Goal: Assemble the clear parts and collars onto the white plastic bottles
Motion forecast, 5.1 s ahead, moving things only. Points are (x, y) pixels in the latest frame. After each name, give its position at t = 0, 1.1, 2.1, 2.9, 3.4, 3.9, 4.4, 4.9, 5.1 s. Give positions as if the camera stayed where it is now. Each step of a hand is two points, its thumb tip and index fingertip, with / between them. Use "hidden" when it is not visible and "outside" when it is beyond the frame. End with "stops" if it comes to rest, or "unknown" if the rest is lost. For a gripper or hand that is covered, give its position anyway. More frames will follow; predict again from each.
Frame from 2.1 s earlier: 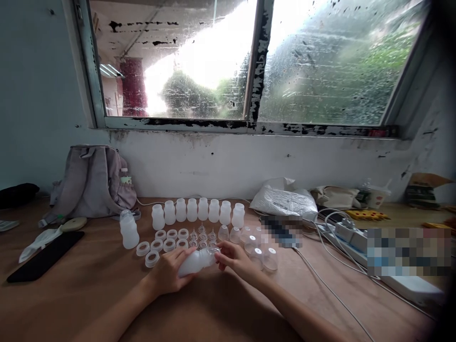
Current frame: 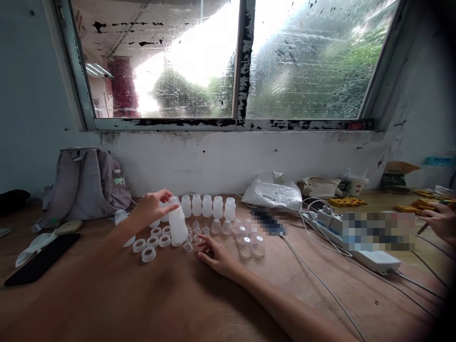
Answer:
white baby bottle with collar and clear cap: (177, 223) (135, 222) stops
white collar ring: (177, 240) (177, 240) (191, 257) (189, 262) (199, 256) (201, 258) (185, 255) (190, 250) (189, 255)
clear silicone nipple: (188, 247) (188, 247) (193, 257) (190, 257) (199, 256) (201, 258) (190, 253) (196, 252) (196, 253)
left hand: (178, 206)/(173, 200) (147, 210)/(146, 204) (191, 266)/(194, 247) (189, 252)/(191, 259) (199, 265)/(201, 254) (198, 271)/(203, 257) (184, 253)/(188, 251) (175, 237)/(179, 229) (159, 216)/(159, 208)
right hand: (201, 256)/(198, 237) (205, 250)/(200, 246) (203, 267)/(192, 260) (204, 268)/(193, 257) (205, 256)/(204, 251) (205, 257)/(202, 251) (195, 259)/(192, 253) (199, 252)/(200, 265) (200, 254)/(197, 261)

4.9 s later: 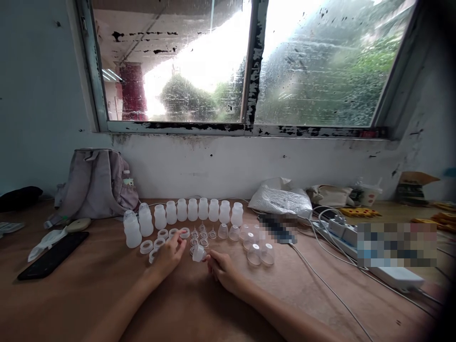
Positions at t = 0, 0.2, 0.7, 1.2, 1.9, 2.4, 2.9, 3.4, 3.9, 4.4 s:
white baby bottle with collar and clear cap: (145, 220) (145, 220) (145, 220) (145, 220) (81, 244) (74, 256) (97, 237) (150, 218) (154, 219) (144, 222)
white plastic bottle: (160, 218) (160, 216) (170, 222) (190, 262) (195, 265) stops
white collar ring: (198, 254) (197, 259) (197, 261) (204, 248) (208, 245) (207, 248) (207, 249) (206, 249) (204, 253) (204, 254)
clear silicone nipple: (204, 256) (204, 258) (203, 260) (210, 249) (213, 247) (213, 249) (212, 249) (212, 250) stops
left hand: (183, 240)/(186, 232) (167, 218)/(166, 210) (175, 221)/(176, 218) (191, 251)/(187, 239) (93, 241)/(84, 234) (91, 238)/(82, 242) (96, 219)/(93, 211) (147, 208)/(138, 197) (157, 202)/(151, 200) (153, 204)/(145, 205)
right hand: (207, 257)/(208, 270) (208, 259)/(205, 266) (208, 260)/(205, 259) (213, 249)/(214, 250) (217, 245)/(217, 247) (216, 247)/(216, 250) (215, 248)/(215, 251) (214, 248)/(215, 251) (213, 253)/(212, 253) (212, 252)/(212, 254)

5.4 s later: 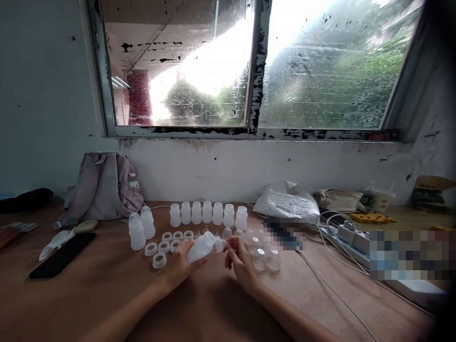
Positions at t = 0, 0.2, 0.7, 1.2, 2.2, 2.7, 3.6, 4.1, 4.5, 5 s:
white plastic bottle: (200, 248) (196, 256) (194, 258) (196, 259) (201, 268) (205, 273) (201, 267) (198, 270) (194, 263) (193, 267)
white collar ring: (218, 244) (216, 246) (211, 253) (210, 257) (216, 266) (220, 270) (215, 263) (211, 269) (209, 258) (210, 264)
clear silicone nipple: (224, 245) (223, 246) (217, 252) (217, 255) hidden hidden (222, 261) (219, 268) (216, 256) (217, 263)
clear dome cap: (259, 260) (259, 260) (259, 260) (259, 260) (259, 260) (259, 260) (257, 259) (225, 250) (229, 246) (218, 263)
left hand: (204, 257)/(201, 245) (200, 267)/(199, 253) (197, 267)/(197, 250) (196, 267)/(198, 249) (201, 278)/(204, 257) (197, 280)/(205, 262) (202, 279)/(203, 259) (194, 262)/(197, 265) (190, 252)/(191, 264) (189, 255)/(196, 265)
right hand: (229, 244)/(228, 244) (227, 245)/(226, 245) (221, 248)/(221, 251) (221, 246)/(228, 263) (213, 256)/(217, 270) (215, 256)/(220, 268) (259, 260)/(256, 252) (230, 240)/(232, 248) (237, 240)/(239, 250) (225, 253)/(220, 261)

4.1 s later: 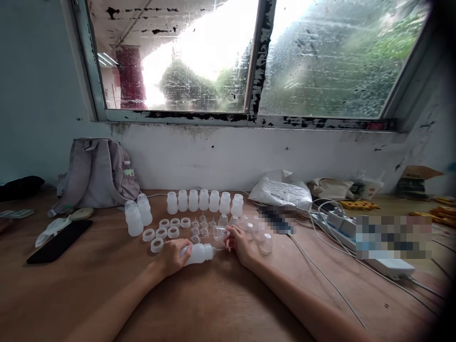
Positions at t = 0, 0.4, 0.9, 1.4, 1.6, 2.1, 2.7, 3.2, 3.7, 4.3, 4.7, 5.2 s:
white plastic bottle: (195, 254) (193, 247) (191, 251) (196, 258) (196, 261) (202, 267) (209, 257) (206, 248) (205, 248) (158, 205) stops
white collar ring: (208, 252) (205, 242) (207, 247) (214, 253) (215, 257) (219, 260) (211, 241) (206, 236) (205, 234) (181, 215) (169, 205) (156, 195)
clear silicone nipple: (216, 251) (213, 240) (214, 247) (222, 252) (223, 257) (225, 258) (214, 242) (206, 230) hidden hidden hidden hidden
clear dome cap: (222, 235) (225, 231) (215, 246) (223, 252) (223, 257) (226, 258) (211, 236) (206, 229) (204, 228) (158, 189) (156, 191) (155, 191)
left hand: (191, 246)/(195, 248) (188, 237)/(189, 248) (187, 239)/(194, 249) (192, 240)/(198, 257) (192, 241)/(199, 258) (196, 249)/(206, 262) (212, 267)/(209, 247) (207, 267)/(204, 240) (205, 233)/(205, 221) (163, 191)/(157, 188) (157, 193)/(154, 192) (169, 231)/(165, 230)
right hand: (227, 225)/(229, 233) (233, 225)/(235, 234) (222, 237)/(216, 245) (228, 246)/(221, 250) (227, 250)/(220, 253) (230, 251)/(221, 254) (213, 247)/(212, 237) (205, 262)/(203, 246) (203, 265)/(203, 243) (211, 249)/(210, 249) (210, 248)/(210, 251) (205, 255)/(200, 244)

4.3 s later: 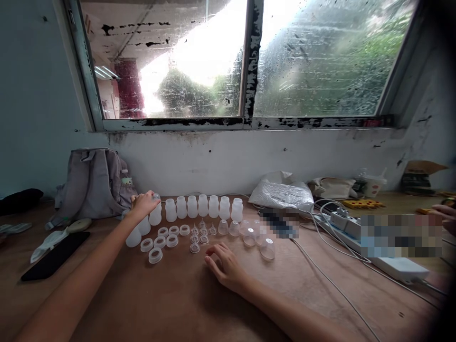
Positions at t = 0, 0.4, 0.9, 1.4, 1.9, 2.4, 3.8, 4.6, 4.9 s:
white collar ring: (177, 224) (165, 214) (152, 204) stops
white collar ring: (155, 256) (155, 256) (157, 255) (180, 239) (193, 257) (192, 259) (205, 251) (196, 240) (197, 239)
clear silicone nipple: (195, 248) (195, 248) (195, 248) (195, 257) (195, 256) (194, 257) (205, 251) (202, 241) (203, 241)
left hand: (160, 200)/(154, 196) (154, 201)/(152, 200) (166, 240)/(162, 239) (186, 242)/(186, 235) (200, 263)/(197, 253) (196, 251)/(195, 251) (205, 263)/(206, 247) (178, 219)/(179, 211) (174, 205)/(173, 202)
right hand: (209, 259)/(208, 259) (209, 257)/(209, 260) (204, 265)/(199, 253) (201, 264)/(195, 267) (207, 252)/(202, 257) (209, 252)/(202, 254) (208, 252)/(204, 246) (205, 242)/(205, 247) (207, 242)/(206, 245)

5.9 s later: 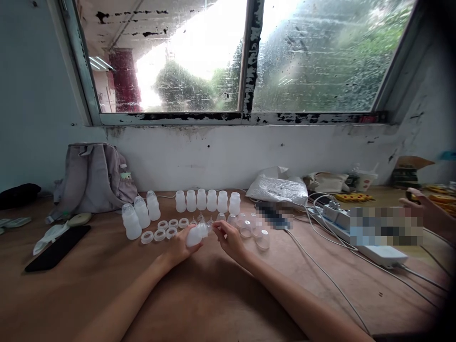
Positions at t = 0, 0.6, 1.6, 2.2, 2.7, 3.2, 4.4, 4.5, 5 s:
white plastic bottle: (195, 236) (199, 238) (201, 247) (200, 242) (190, 229) (198, 243) (205, 254) (206, 254) (203, 238)
white collar ring: (204, 230) (207, 235) (210, 245) (208, 240) (194, 222) (205, 232) (216, 245) (217, 245) (202, 224)
clear silicone nipple: (210, 227) (213, 232) hidden hidden (198, 218) (209, 226) hidden hidden (202, 217)
clear dome cap: (221, 218) (221, 218) (221, 218) (221, 218) (222, 222) (219, 225) (222, 241) (222, 241) (202, 218)
left hand: (201, 243)/(198, 227) (202, 247)/(201, 229) (202, 256)/(205, 239) (201, 249)/(201, 235) (197, 236)/(193, 227) (206, 251)/(204, 236) (213, 267)/(214, 251) (214, 266)/(215, 251) (206, 243)/(204, 231)
right hand: (216, 228)/(212, 229) (216, 228)/(216, 235) (205, 249)/(213, 247) (208, 232)/(209, 239) (220, 224)/(220, 217) (224, 216)/(225, 220) (220, 237)/(220, 244) (220, 237)/(221, 243) (210, 238)/(212, 226)

